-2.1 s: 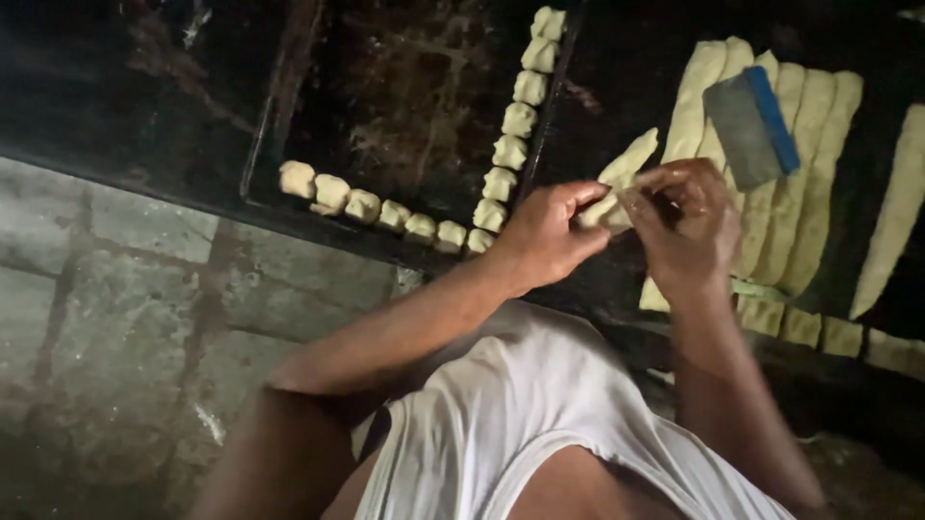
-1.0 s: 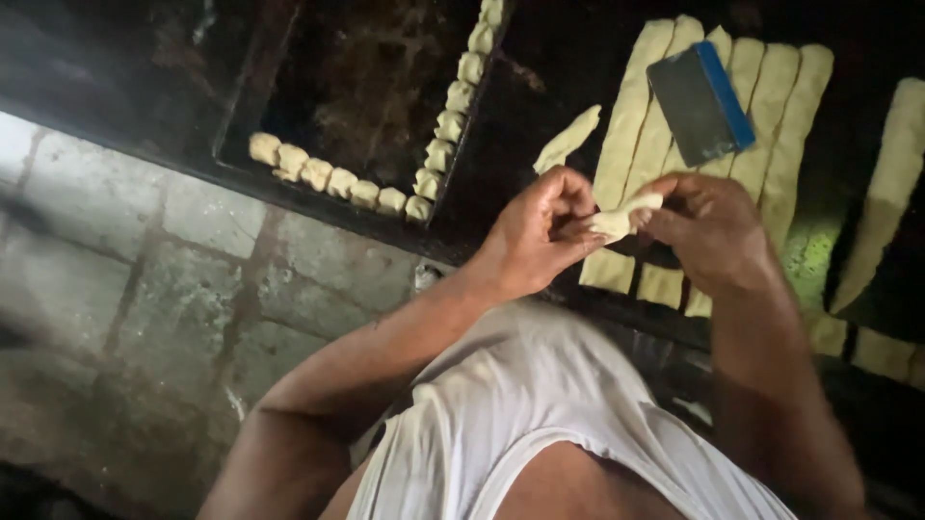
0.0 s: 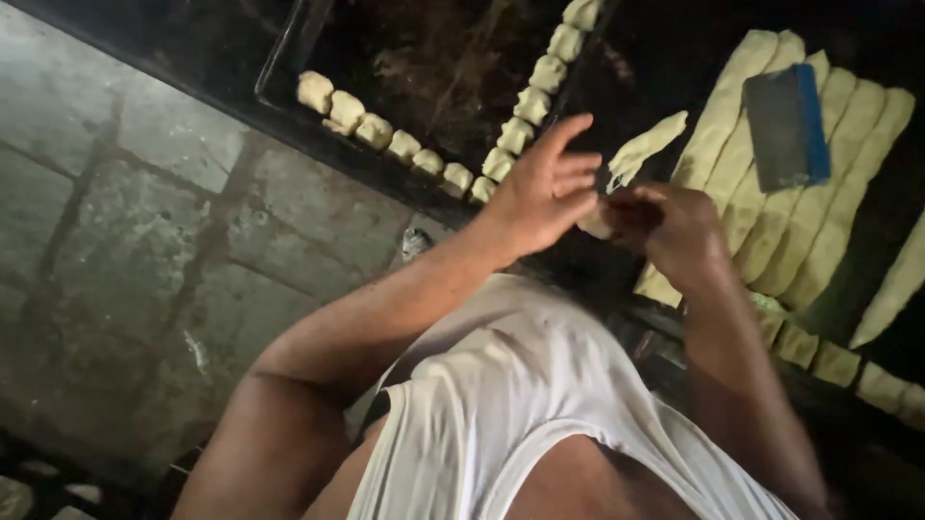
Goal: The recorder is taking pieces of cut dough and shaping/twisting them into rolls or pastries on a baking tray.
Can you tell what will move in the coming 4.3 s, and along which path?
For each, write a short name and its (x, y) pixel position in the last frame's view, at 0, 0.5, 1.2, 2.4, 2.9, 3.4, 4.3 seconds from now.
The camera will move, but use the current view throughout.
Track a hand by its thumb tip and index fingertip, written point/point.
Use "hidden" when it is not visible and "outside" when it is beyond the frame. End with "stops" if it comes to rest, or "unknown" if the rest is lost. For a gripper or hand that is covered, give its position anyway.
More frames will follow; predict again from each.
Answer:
small dough piece: (596, 218) (625, 209) hidden hidden hidden hidden hidden
small dough piece: (658, 286) (658, 286) (658, 286) (576, 232) (550, 174) (584, 223) (536, 230)
left hand: (595, 197)/(590, 127) (482, 150)/(482, 110) (450, 139)/(452, 114) (576, 257)/(567, 249) (549, 183)/(549, 167) (585, 221)/(589, 220) (527, 237)/(511, 229)
right hand: (621, 222)/(619, 202) (616, 225)/(625, 193) outside (612, 226)/(613, 209) (543, 289)/(533, 275) (598, 225)/(621, 208) (633, 322)/(611, 276)

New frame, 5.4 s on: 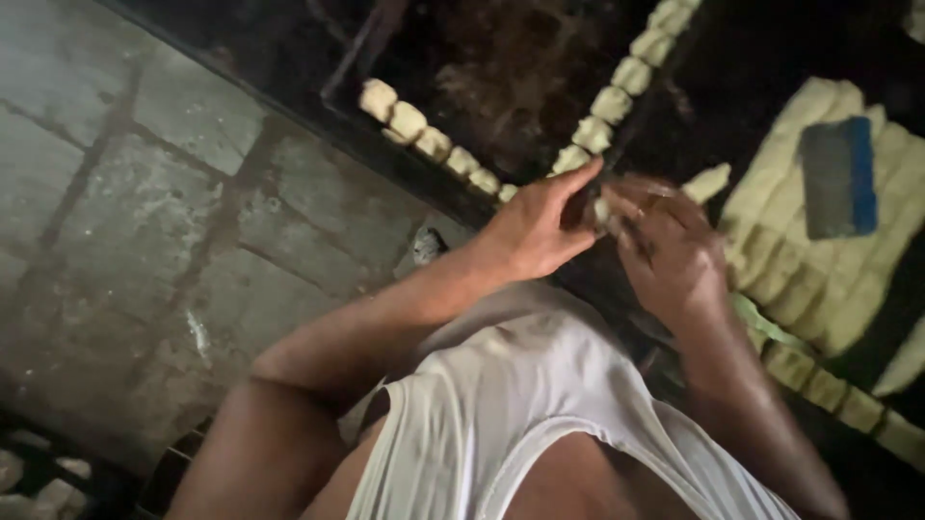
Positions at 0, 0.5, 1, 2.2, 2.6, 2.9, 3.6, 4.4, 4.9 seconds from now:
small dough piece: (601, 211) (547, 182) (547, 200) (503, 129) stops
small dough piece: hidden hidden hidden (657, 119) (658, 149) (680, 194) (654, 198) (638, 206) (588, 191)
left hand: (598, 231)/(600, 175) (532, 154)/(540, 128) (547, 204)/(557, 193) (648, 123)/(641, 110) (653, 162)/(651, 163) (671, 228)/(684, 214) (654, 195)/(660, 178) (641, 212)/(649, 211) (564, 186)/(561, 118)
right hand: (621, 216)/(620, 176) (602, 171)/(592, 154) (751, 251)/(750, 242) (612, 174)/(615, 154) (682, 213)/(679, 206) (691, 203)/(710, 205) (643, 235)/(660, 230) (629, 240)/(656, 231) (606, 201)/(606, 180)

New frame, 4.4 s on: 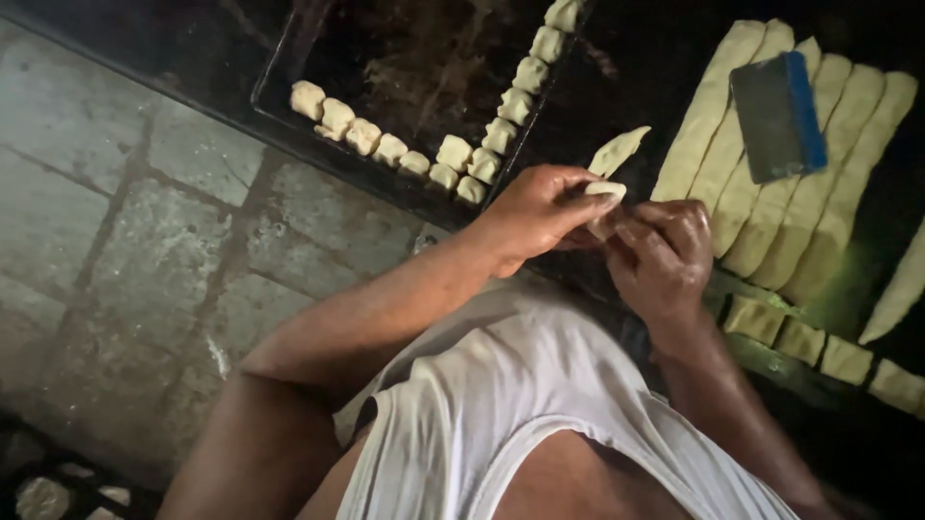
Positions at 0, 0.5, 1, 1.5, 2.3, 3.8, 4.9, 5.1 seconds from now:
small dough piece: (604, 199) (557, 190) (516, 160) (510, 177) (481, 144) stops
small dough piece: (754, 319) (754, 319) (754, 319) (754, 319) (624, 241) (560, 200) (459, 107) (459, 107)
small dough piece: (801, 341) (801, 341) (801, 341) (801, 341) (801, 341) (801, 341) (801, 341) (869, 354)
left hand: (611, 204)/(621, 201) (530, 187)/(521, 120) (492, 156)/(510, 142) (493, 162)/(507, 160) (615, 248)/(625, 244) (539, 190)/(537, 142) (551, 117)/(555, 96) (620, 177)/(632, 153)
right hand: (603, 233)/(625, 222) (575, 197)/(573, 176) (627, 145)/(616, 134) (833, 308)/(822, 302) (632, 258)/(648, 237) (590, 205)/(574, 185) (892, 378)/(878, 369) (814, 364)/(833, 354)

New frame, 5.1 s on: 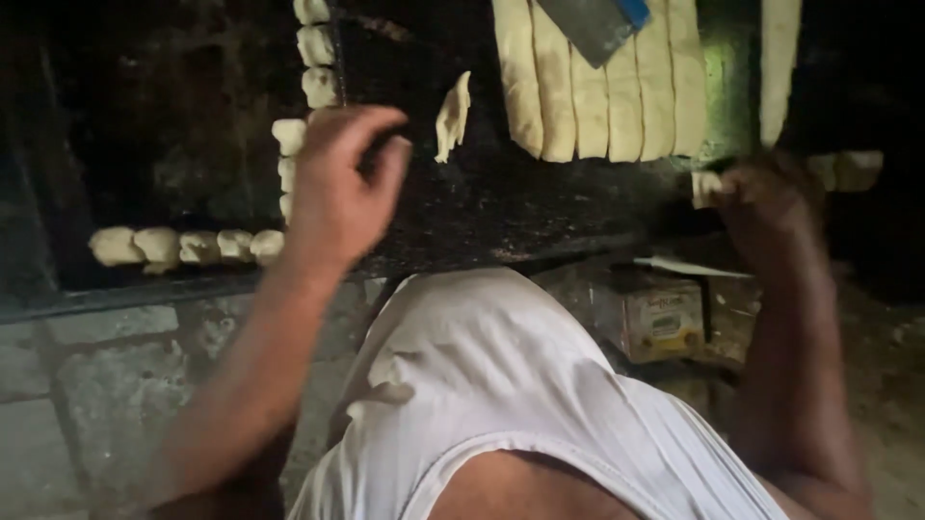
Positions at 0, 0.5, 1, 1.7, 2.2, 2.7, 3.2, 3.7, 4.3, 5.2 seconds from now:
small dough piece: (710, 188) (379, 143) (414, 141) (429, 172) (398, 186) (424, 166) (349, 177) (256, 73) (308, 97) (271, 92)
small dough piece: (711, 205) (711, 205) (711, 205) (711, 205) (711, 205) (711, 205) (711, 205) (711, 205) (711, 205) (747, 171)
short tapered dough scrap: (452, 117) (405, 119) hidden hidden hidden (197, 251) stops
left hand: (401, 144)/(396, 116) (377, 149)/(372, 129) (416, 145)/(408, 125) (442, 207)/(437, 191) (401, 179)/(406, 165) (416, 205)/(383, 130) (343, 187)/(357, 168) (212, 151)/(174, 113) (295, 92)/(289, 85) (485, 188)/(476, 144)
right hand: (724, 195)/(734, 178) (426, 159)/(425, 134) (426, 211)/(411, 183) (442, 156)/(455, 127) (440, 218)/(430, 207) (428, 148)/(431, 136) (367, 202)/(361, 196) (249, 53)/(250, 47) (474, 138)/(472, 135) (750, 185)/(760, 178)

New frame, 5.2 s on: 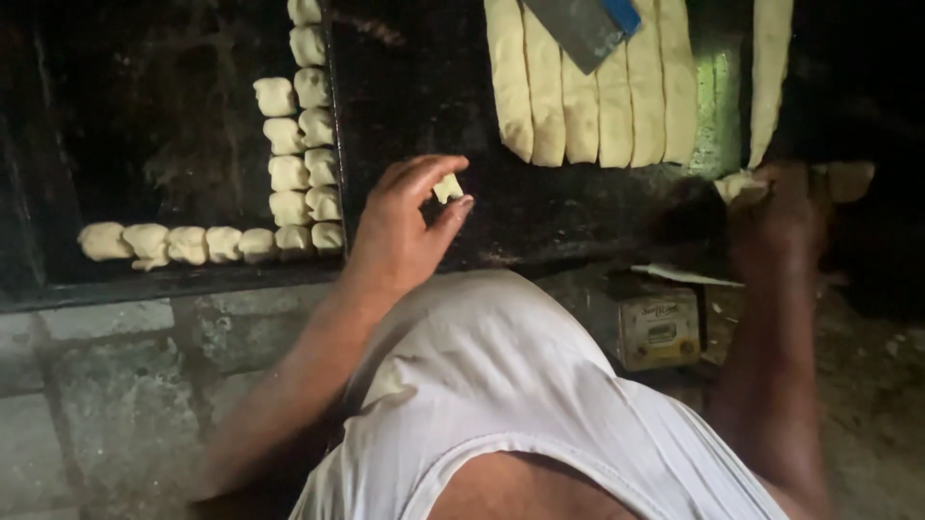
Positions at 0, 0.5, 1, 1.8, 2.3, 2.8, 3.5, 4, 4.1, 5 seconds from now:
small dough piece: (740, 186) (455, 236) (278, 210) (424, 225) (475, 229) (487, 210) (464, 205) (365, 206) (366, 211) (288, 136)
left hand: (468, 201)/(460, 158) (465, 244)/(460, 207) (323, 201)/(319, 173) (442, 209)/(446, 189) (488, 242)/(490, 238) (498, 214)/(504, 192) (469, 209)/(476, 184) (378, 220)/(381, 194) (377, 223)/(374, 208) (167, 169)/(148, 138)
right hand: (745, 199)/(755, 193) (504, 232)/(505, 208) (437, 265)/(433, 248) (454, 249)/(456, 238) (502, 201)/(512, 195) (561, 226)/(551, 222) (569, 253)/(556, 236) (400, 232)/(390, 226) (366, 197)/(348, 181) (296, 156)/(283, 97)

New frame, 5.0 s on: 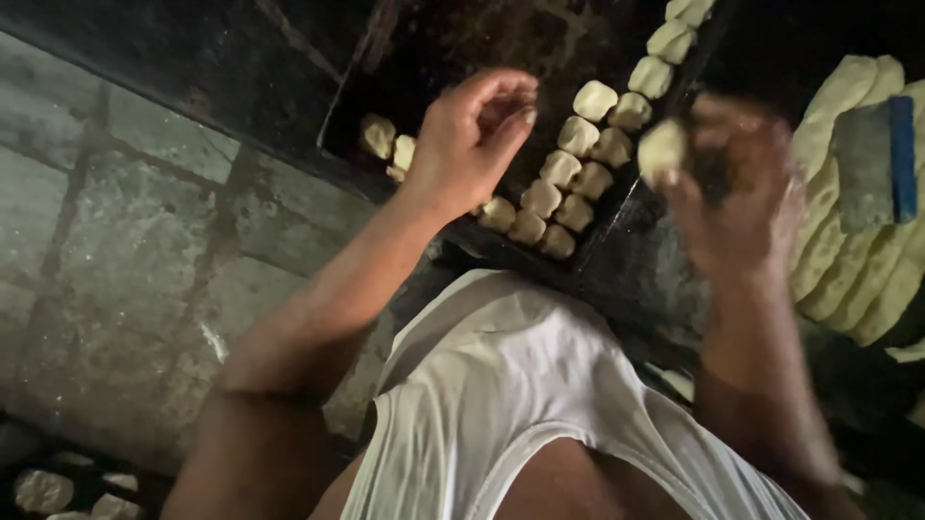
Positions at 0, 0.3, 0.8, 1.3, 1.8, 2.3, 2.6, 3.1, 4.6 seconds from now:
small dough piece: (662, 150) (620, 82) (587, 75) (555, 45) (597, 66) stops
small dough piece: hidden hidden hidden hidden (858, 377) (760, 339) (758, 290) (783, 326) (675, 255)
long tapered dough strip: outside outside outside outside outside outside (909, 269) outside outside
left hand: (527, 119)/(527, 84) (577, 84)/(575, 54) (586, 70)/(593, 58) (540, 46)/(542, 17) (561, 28)/outside (725, 323)/(719, 319) (715, 287)/(703, 277) (752, 339)/(751, 309) (649, 264)/(660, 249)
right hand: (653, 168)/(697, 121) (658, 120)/(655, 97) (728, 265)/(729, 257) (842, 358)/(833, 345) (889, 396)/(904, 382) (808, 330)/(813, 327) (833, 303)/(834, 302) (755, 306)/(770, 284) (682, 240)/(702, 232)

